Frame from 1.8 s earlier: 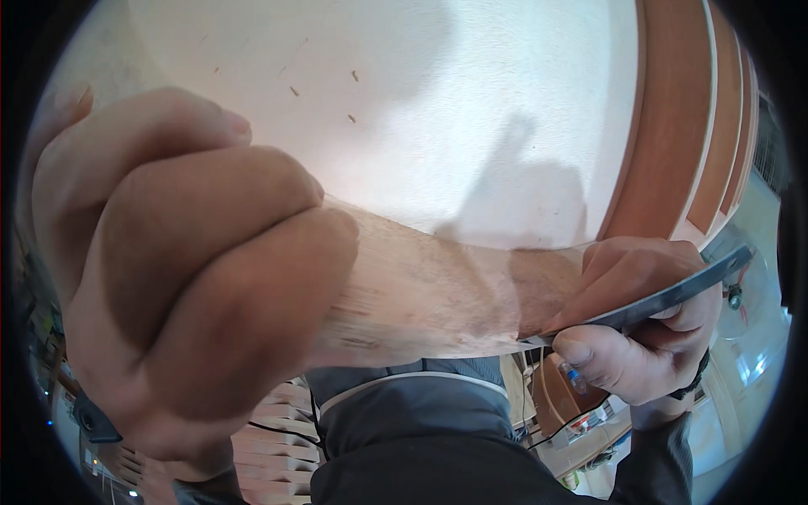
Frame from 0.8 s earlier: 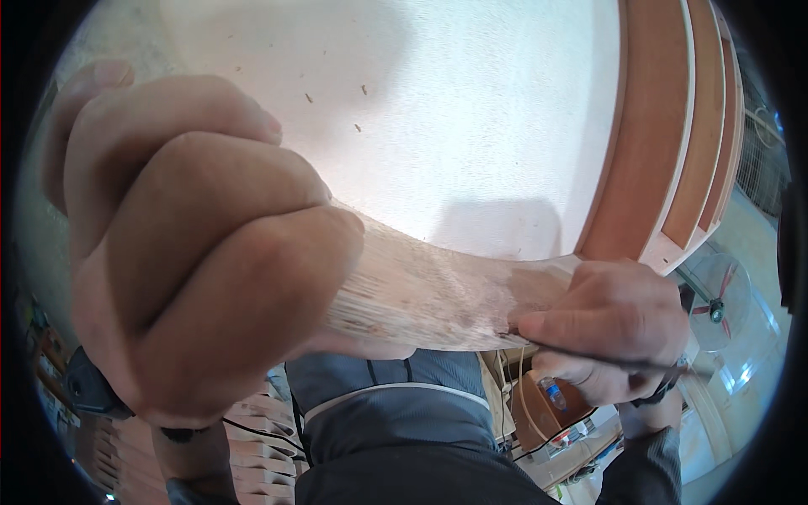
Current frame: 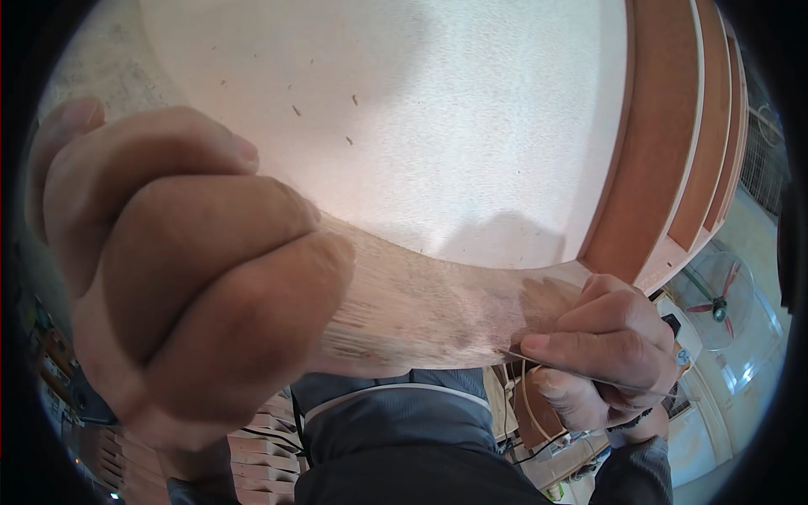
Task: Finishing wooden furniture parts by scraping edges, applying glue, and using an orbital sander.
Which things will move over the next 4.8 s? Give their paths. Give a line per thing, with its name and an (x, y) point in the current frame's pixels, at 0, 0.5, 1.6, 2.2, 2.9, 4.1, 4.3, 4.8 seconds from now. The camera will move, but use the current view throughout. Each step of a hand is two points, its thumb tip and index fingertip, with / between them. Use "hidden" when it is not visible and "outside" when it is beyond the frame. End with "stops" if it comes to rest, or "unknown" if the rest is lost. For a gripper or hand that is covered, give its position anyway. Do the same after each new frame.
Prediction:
dark metal scraper blade: (596, 379) (594, 387) (627, 386) (636, 388) (606, 411) (598, 412) (594, 398) (637, 352)
left hand: (364, 347)/(319, 263) (381, 329)/(352, 249) (465, 350)/(401, 258) (510, 325)/(479, 259) (503, 323)/(474, 260) (513, 326)/(475, 257) (498, 311)/(465, 249) (500, 316)/(451, 257)
right hand: (510, 380)/(532, 353) (517, 368)/(535, 343) (543, 363)/(560, 339) (546, 378)/(575, 358) (541, 365)/(568, 347) (538, 362)/(560, 345) (531, 354)/(545, 342) (542, 359)/(566, 330)

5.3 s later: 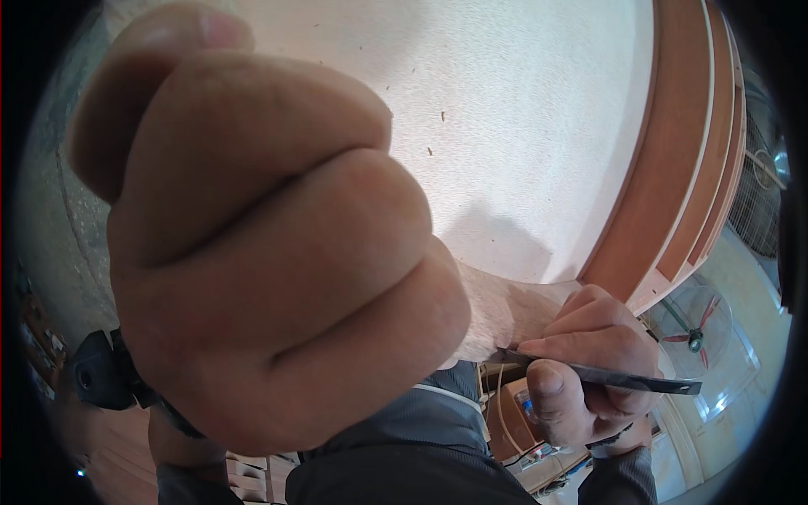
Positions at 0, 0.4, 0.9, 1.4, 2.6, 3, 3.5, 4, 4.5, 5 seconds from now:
dark metal scraper blade: (606, 376) (560, 416) (578, 405) (578, 422) (570, 409) (572, 408) (566, 375) (599, 404) (624, 383) (575, 405)
left hand: (463, 337)/(421, 275) (442, 346)/(390, 274) (455, 332)/(388, 281) (475, 358)/(408, 293) (458, 352)/(400, 284) (461, 355)/(384, 282) (460, 321)/(429, 255) (473, 347)/(448, 275) (492, 352)/(464, 257) (497, 323)/(472, 231)
right hand: (511, 376)/(536, 352) (483, 391)/(510, 366) (496, 407)/(526, 370) (492, 406)/(523, 374) (480, 395)/(514, 377) (483, 400)/(514, 372) (487, 362)/(509, 340) (505, 415)/(514, 377) (524, 401)/(552, 355) (499, 374)/(534, 332)

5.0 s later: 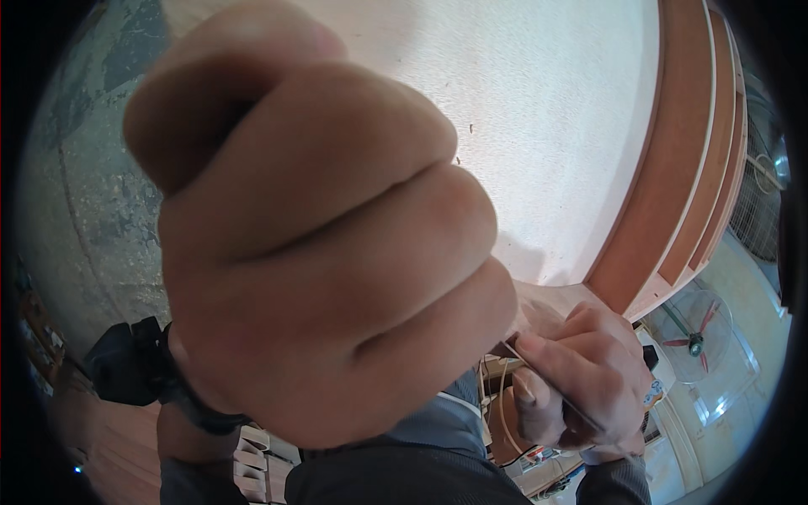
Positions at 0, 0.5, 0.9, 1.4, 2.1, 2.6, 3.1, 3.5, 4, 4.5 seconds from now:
dark metal scraper blade: (568, 401) (603, 353) (626, 299) (569, 324) (514, 345) (480, 337) (450, 304) (421, 255) (547, 253) (465, 440)
left hand: (503, 330)/(487, 256) (442, 295)/(457, 250) (452, 363)/(485, 334) (323, 282)/(267, 291) (57, 151)/(48, 165) unknown
right hand: (503, 373)/(534, 338) (535, 377)/(534, 331) (612, 300)/(581, 283) (524, 321)/(506, 307) (425, 316)/(419, 309) (395, 286)/(388, 293) (393, 255)/(393, 253) (385, 234)/(389, 230) (515, 232)/(454, 254) (457, 438)/(443, 421)

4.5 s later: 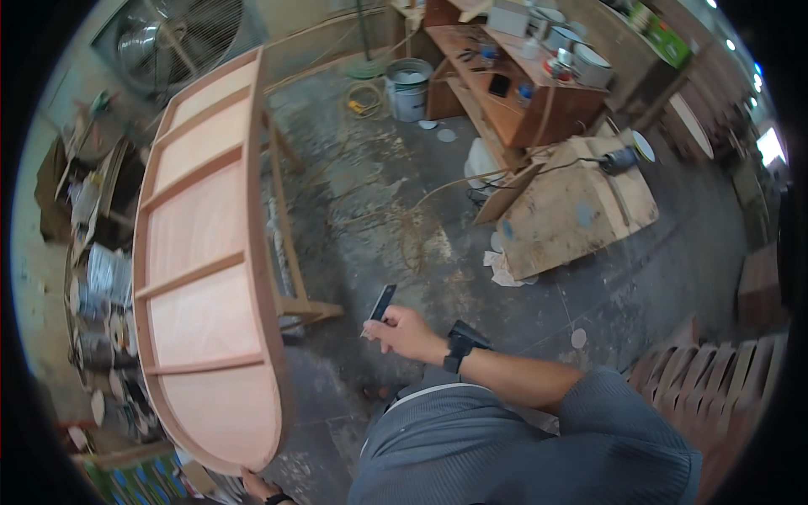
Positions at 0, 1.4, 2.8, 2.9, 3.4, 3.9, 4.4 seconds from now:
dark metal scraper blade: (380, 308) (528, 43) (528, 43) (528, 43) (528, 43) hidden hidden
small white glue bottle: (562, 59) (562, 59) (531, 62) (531, 64) (512, 68) (310, 227) (236, 299)
left hand: (243, 466)/(245, 464) (391, 78)/(386, 71) (515, 6)/(510, 7) (513, 0)/(507, 2) (415, 164)/(412, 168) (407, 393)/(404, 395) (300, 444)/(296, 446)
right hand: (369, 323)/(372, 329) (506, 56)/(504, 59) (530, 63)/(535, 61) (530, 65)/(535, 64) (510, 67)/(511, 64) (316, 224)/(314, 223) (242, 301)/(237, 293)

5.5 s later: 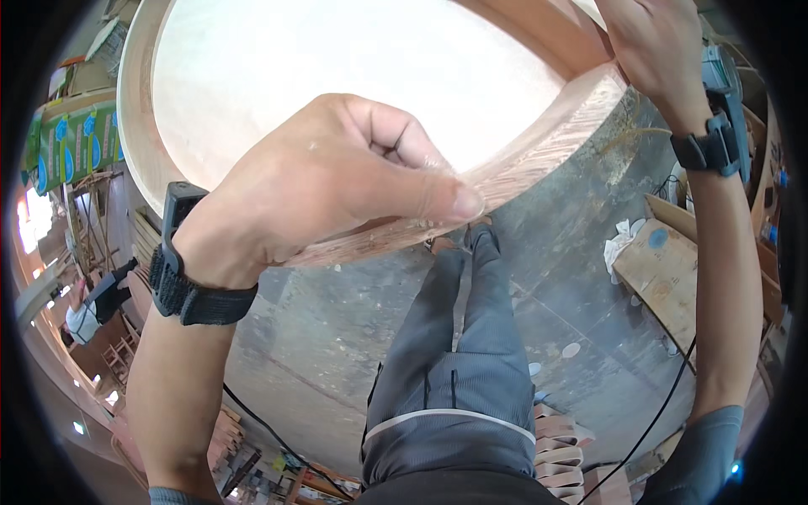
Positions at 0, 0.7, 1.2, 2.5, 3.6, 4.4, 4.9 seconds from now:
small white glue bottle: hidden hidden hidden outside hidden hidden (765, 362)
left hand: (457, 208)/(436, 199) (428, 247)/(425, 205) (404, 257)/(400, 211) (350, 306)/(303, 254) (774, 235)/(777, 221) unknown

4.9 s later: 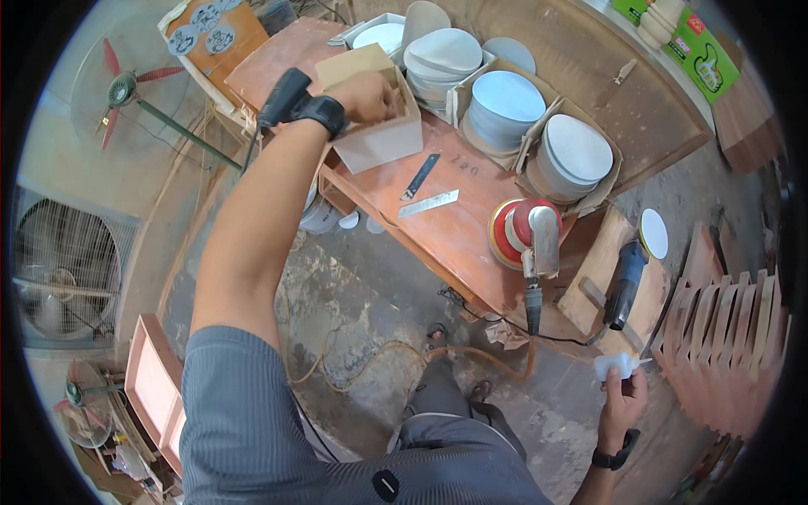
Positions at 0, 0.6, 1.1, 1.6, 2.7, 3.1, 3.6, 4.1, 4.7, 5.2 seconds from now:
small white glue bottle: (616, 366) (508, 413) outside outside outside outside outside outside outside outside
left hand: (388, 117)/(386, 114) (352, 479)/(357, 479) outside outside outside outside outside outside outside outside
right hand: (616, 369)/(619, 362) (511, 422)/(505, 406) outside outside outside outside outside outside outside outside

